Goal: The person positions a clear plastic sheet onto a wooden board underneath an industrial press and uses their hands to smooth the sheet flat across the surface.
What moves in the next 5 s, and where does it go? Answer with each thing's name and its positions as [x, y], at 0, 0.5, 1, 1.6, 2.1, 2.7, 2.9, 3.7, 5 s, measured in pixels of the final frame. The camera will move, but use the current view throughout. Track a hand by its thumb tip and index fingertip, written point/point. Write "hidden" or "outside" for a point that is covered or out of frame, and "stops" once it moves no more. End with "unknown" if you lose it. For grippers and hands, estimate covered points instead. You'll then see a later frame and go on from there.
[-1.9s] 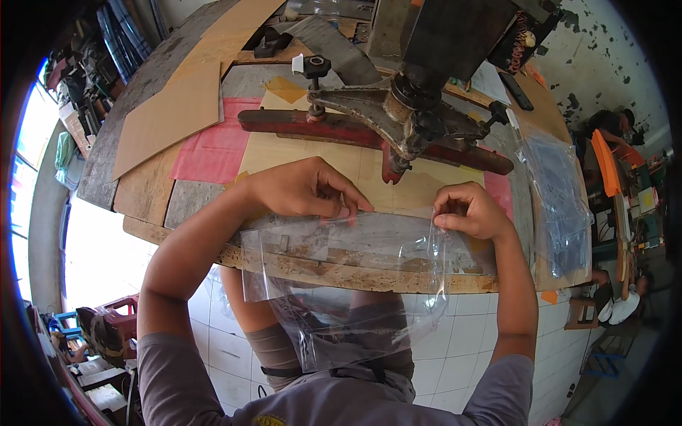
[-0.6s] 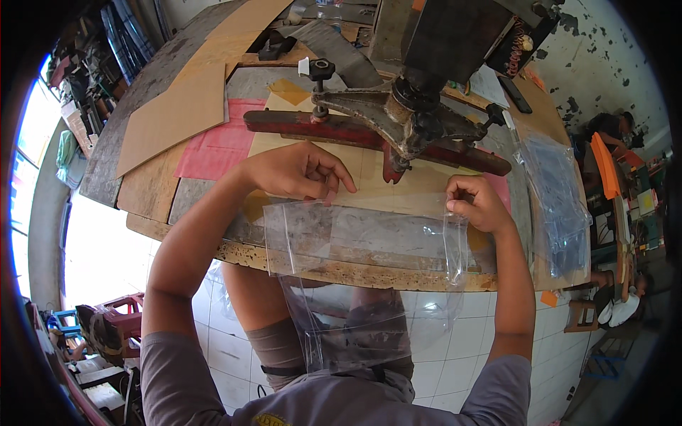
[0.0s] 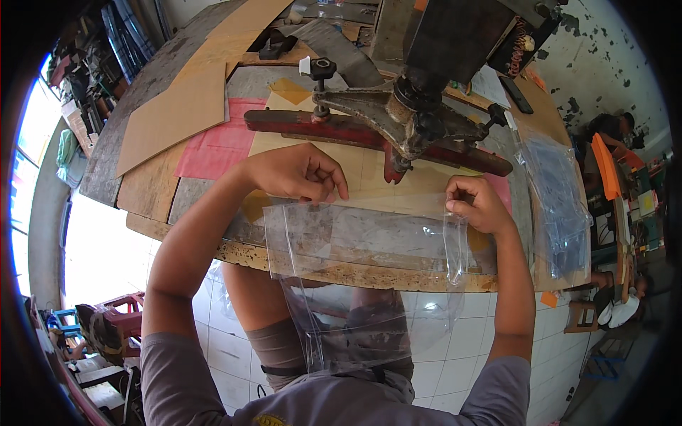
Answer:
clear plastic sheet: [365, 277] [366, 278] [363, 279] [367, 284] [369, 282] [345, 323] [335, 328] [349, 328] [347, 348]
left hand: [324, 202]/[339, 200] [332, 202]/[340, 198] [171, 414]/[254, 393] unknown
right hand: [448, 206]/[454, 204] [447, 205]/[453, 205] [439, 201]/[444, 199] [441, 196]/[445, 197] [438, 196]/[443, 197] [426, 291]/[430, 295] [424, 292]/[427, 295] [428, 312]/[430, 283] [397, 371]/[418, 342]

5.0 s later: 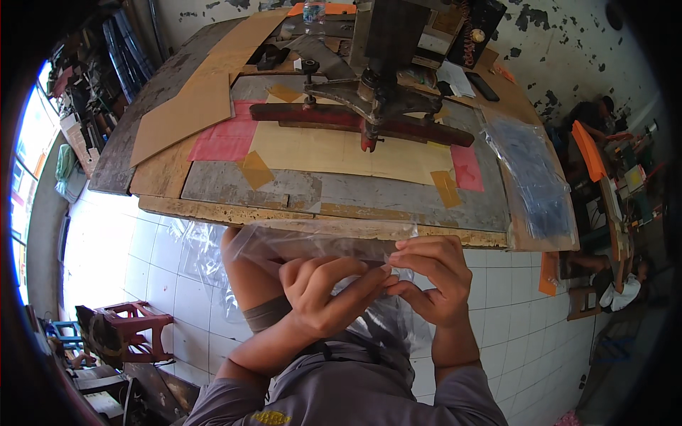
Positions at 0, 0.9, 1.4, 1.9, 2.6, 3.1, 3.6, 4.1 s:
clear plastic sheet: [336, 268] [345, 273] [345, 263] [348, 256] [348, 256] [381, 233] [375, 242] [376, 230]
left hand: [377, 277]/[375, 268] [385, 266]/[385, 238] [358, 256]/[358, 247] [358, 263]/[370, 247] [360, 260]/[371, 242] [335, 189]/[332, 171] [324, 208]/[321, 184] [317, 184]/[316, 181]
right hand: [384, 292]/[398, 261] [404, 261]/[410, 243] [425, 246]/[424, 238] [429, 246]/[434, 237] [435, 239]/[436, 234] [477, 191]/[474, 188] [459, 186]/[455, 188] [458, 186]/[453, 188]

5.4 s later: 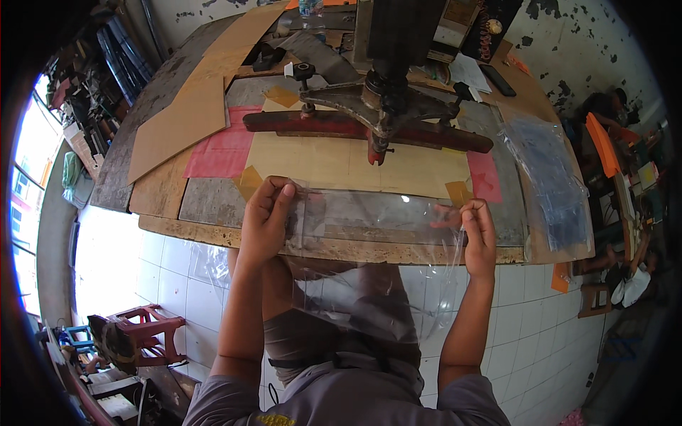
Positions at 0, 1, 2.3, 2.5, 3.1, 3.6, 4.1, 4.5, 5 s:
right hand: [467, 212]/[463, 214] [470, 206]/[465, 205] [462, 211]/[454, 200] [465, 209]/[456, 199] [465, 213]/[457, 205] [471, 212]/[461, 209] [475, 210]/[466, 211] [475, 210]/[466, 211] [470, 210]/[460, 210]

